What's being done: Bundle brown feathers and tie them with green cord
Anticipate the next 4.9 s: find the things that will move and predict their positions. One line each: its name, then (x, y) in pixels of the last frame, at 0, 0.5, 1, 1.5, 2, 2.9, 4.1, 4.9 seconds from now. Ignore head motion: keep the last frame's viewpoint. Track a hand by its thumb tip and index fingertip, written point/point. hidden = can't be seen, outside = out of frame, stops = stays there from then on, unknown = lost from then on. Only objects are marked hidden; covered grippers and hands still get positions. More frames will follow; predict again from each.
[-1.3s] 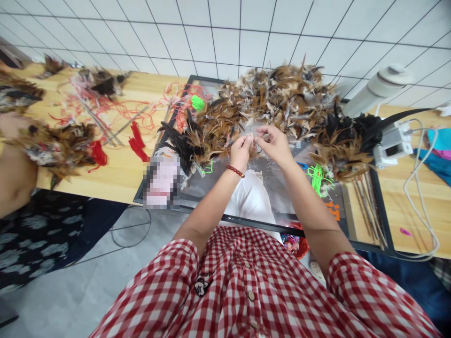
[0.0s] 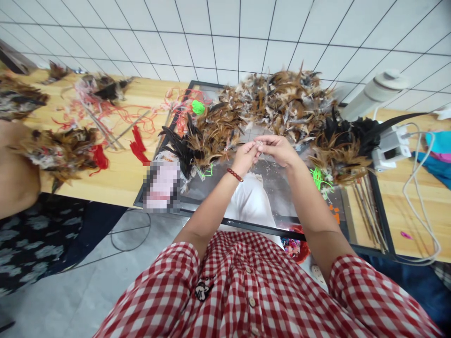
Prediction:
small bundle of brown feathers: (256, 153) (257, 156) (249, 153) (250, 152) (250, 151) (254, 150) (245, 149) (253, 150)
left hand: (266, 141)/(259, 151) (267, 144)/(262, 153) (254, 135)/(252, 146) (254, 135)/(252, 143) (253, 134)/(253, 143) (260, 137)/(258, 148) (248, 133)/(248, 142) (258, 138)/(255, 147)
right hand: (256, 149)/(253, 142) (258, 144)/(262, 145) (278, 144)/(275, 140) (259, 142)/(258, 142) (252, 149)/(251, 146) (259, 138)/(259, 133) (267, 136)/(270, 139) (259, 144)/(257, 138)

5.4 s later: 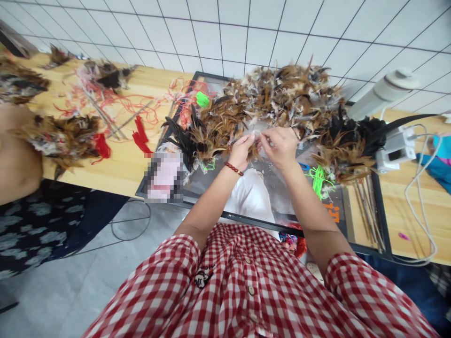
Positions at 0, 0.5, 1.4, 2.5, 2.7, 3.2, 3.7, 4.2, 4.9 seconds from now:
left hand: (260, 131)/(258, 138) (257, 132)/(255, 138) (260, 132)/(258, 142) (266, 138)/(262, 148) (263, 138)/(261, 146) (260, 134)/(259, 144) (258, 134)/(258, 140) (257, 133)/(255, 142) (266, 136)/(261, 147)
right hand: (260, 134)/(259, 137) (251, 144)/(252, 142) (289, 131)/(289, 131) (268, 138)/(264, 138) (286, 139)/(284, 136) (282, 153)/(280, 155) (257, 140)/(258, 144) (260, 142)/(256, 139) (269, 130)/(270, 133)

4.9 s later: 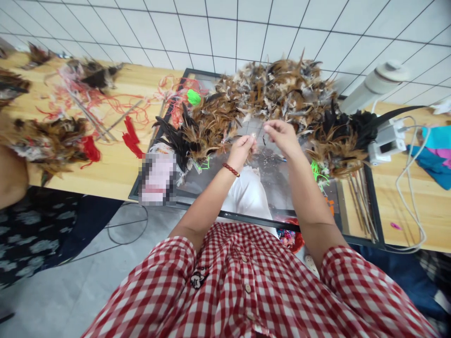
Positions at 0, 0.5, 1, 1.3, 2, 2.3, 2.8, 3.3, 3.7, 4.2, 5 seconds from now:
left hand: (259, 133)/(255, 144) (256, 131)/(253, 143) (256, 135)/(254, 144) (257, 134)/(255, 145) (260, 132)/(256, 144) (261, 133)/(256, 144) (265, 136)/(259, 148) (263, 136)/(258, 148) (262, 137)/(259, 146) (263, 142)/(262, 148) (258, 139)/(257, 146)
right hand: (263, 127)/(263, 130) (289, 136)/(285, 136) (260, 141)/(252, 138) (260, 138)/(254, 130) (268, 132)/(262, 131) (260, 136)/(258, 138) (259, 141)/(256, 138) (260, 139)/(256, 133) (268, 121)/(268, 128) (256, 139)/(257, 144) (253, 132)/(254, 137)

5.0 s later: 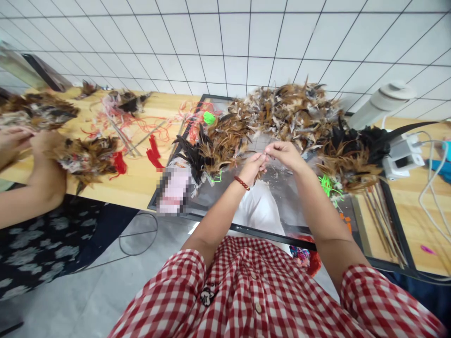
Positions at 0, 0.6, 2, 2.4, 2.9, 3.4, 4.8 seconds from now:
small bundle of brown feathers: (262, 164) (255, 159) (255, 160) (252, 150) (253, 150) (254, 147) (266, 155)
left hand: (268, 152)/(267, 159) (258, 146)/(258, 152) (256, 144)/(255, 152) (254, 136)/(253, 141) (254, 138)/(253, 143) (254, 138)/(254, 141) (274, 144)/(271, 150)
right hand: (263, 147)/(264, 151) (261, 137)/(263, 138) (262, 135)/(264, 138) (271, 144)/(271, 140) (253, 137)/(257, 148) (255, 145)/(258, 156) (265, 141)/(268, 145)

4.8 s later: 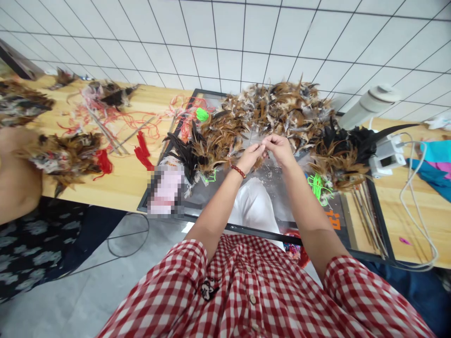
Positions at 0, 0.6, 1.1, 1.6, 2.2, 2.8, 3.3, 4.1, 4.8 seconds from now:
small bundle of brown feathers: (260, 155) (242, 146) (249, 147) (250, 153) (255, 151) (263, 155) (275, 165) (271, 156) (262, 153)
short green cord: hidden hidden hidden hidden (287, 170) (274, 157) (278, 158) (275, 153) (261, 144)
left hand: (268, 143)/(265, 150) (239, 128)/(241, 138) (250, 138)/(251, 141) (250, 134)/(250, 144) (259, 137)/(262, 142) (266, 149)/(267, 157) (285, 163)/(279, 170) (272, 150)/(271, 159) (267, 136)/(264, 148)
right hand: (259, 141)/(263, 145) (260, 147)/(260, 145) (253, 144)/(253, 149) (287, 159)/(284, 159) (294, 165)/(288, 163) (281, 159)/(279, 161) (275, 151)/(272, 155) (278, 156)/(275, 160) (269, 150)/(266, 140)

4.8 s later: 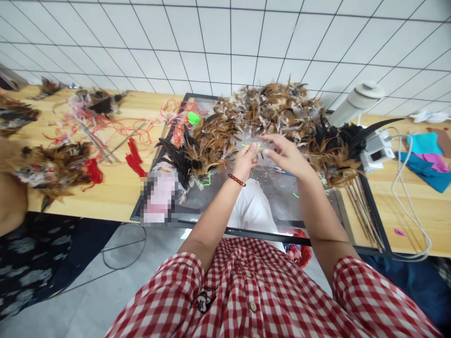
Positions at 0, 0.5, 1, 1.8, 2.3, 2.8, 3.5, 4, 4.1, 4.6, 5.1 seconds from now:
left hand: (259, 137)/(258, 150) (262, 144)/(261, 149) (262, 149)/(260, 156) (260, 144)/(257, 153) (252, 154)/(254, 157) (254, 149)/(254, 155) (260, 157)/(258, 164) (255, 147)/(259, 150) (255, 147)/(260, 146) (262, 149)/(264, 153) (259, 152)/(257, 147)
right hand: (262, 151)/(258, 142) (266, 148)/(263, 151) (265, 152)/(261, 147) (260, 153)/(255, 150) (260, 157)/(254, 160) (261, 157)/(254, 157) (260, 154)/(258, 149) (261, 154)/(257, 151) (261, 153)/(257, 151) (257, 148)/(260, 153) (255, 157)/(257, 150)

